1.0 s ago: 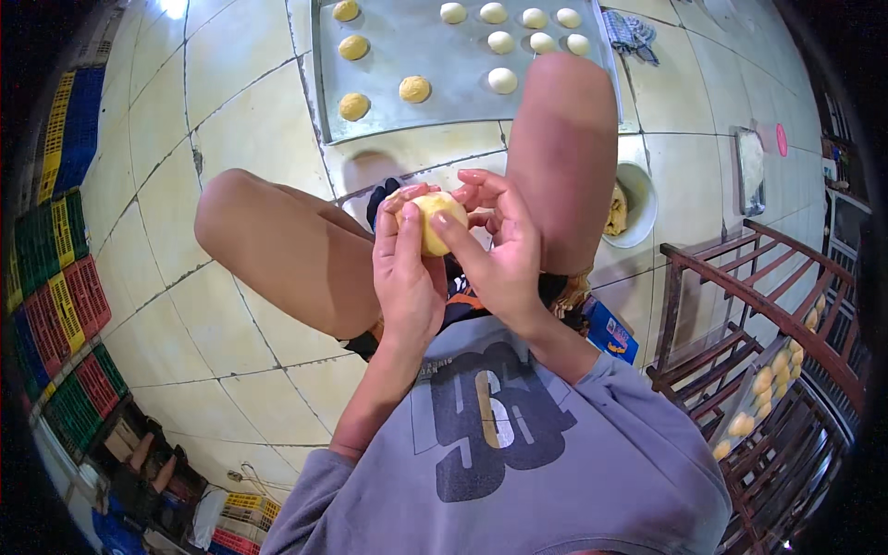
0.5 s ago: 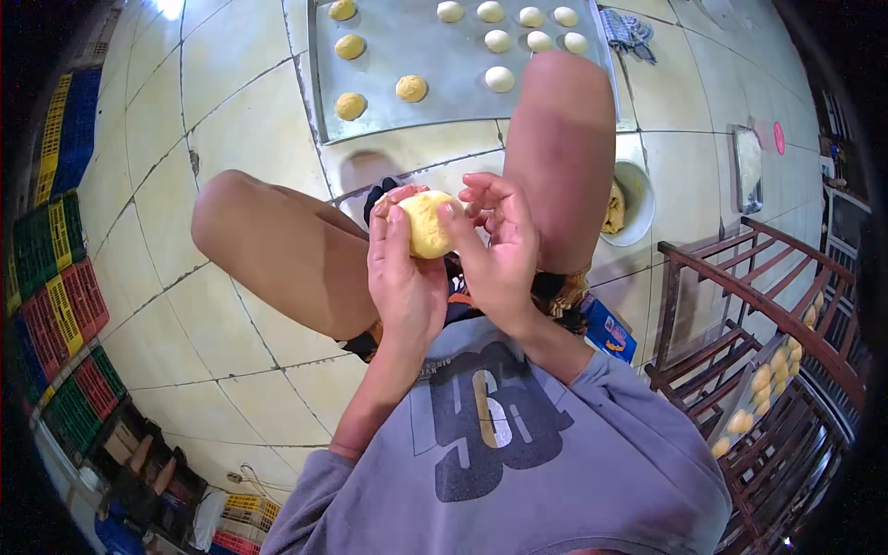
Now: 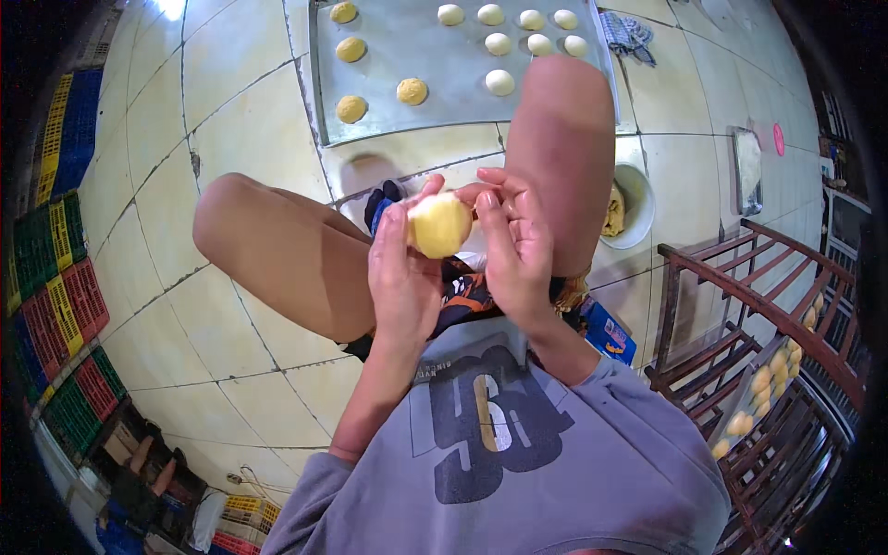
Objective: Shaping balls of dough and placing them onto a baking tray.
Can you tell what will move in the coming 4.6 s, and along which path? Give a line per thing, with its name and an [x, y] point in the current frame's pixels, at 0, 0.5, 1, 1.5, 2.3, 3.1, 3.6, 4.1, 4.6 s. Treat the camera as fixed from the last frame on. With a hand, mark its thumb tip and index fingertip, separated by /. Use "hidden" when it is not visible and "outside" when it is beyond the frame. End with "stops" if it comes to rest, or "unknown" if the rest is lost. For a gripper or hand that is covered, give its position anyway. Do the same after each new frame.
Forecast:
left hand: [398, 208]/[421, 189] [402, 214]/[428, 203] [400, 212]/[426, 201] [386, 217]/[412, 200] [360, 214]/[428, 197] [366, 203]/[425, 175] [360, 206]/[420, 175] [371, 206]/[435, 185] [396, 194]/[444, 183]
right hand: [468, 206]/[478, 175] [446, 218]/[457, 179] [457, 203]/[464, 175] [458, 203]/[465, 177] [476, 191]/[466, 168] [480, 247]/[475, 194] [488, 255]/[473, 203] [482, 239]/[453, 196] [458, 251]/[446, 182]

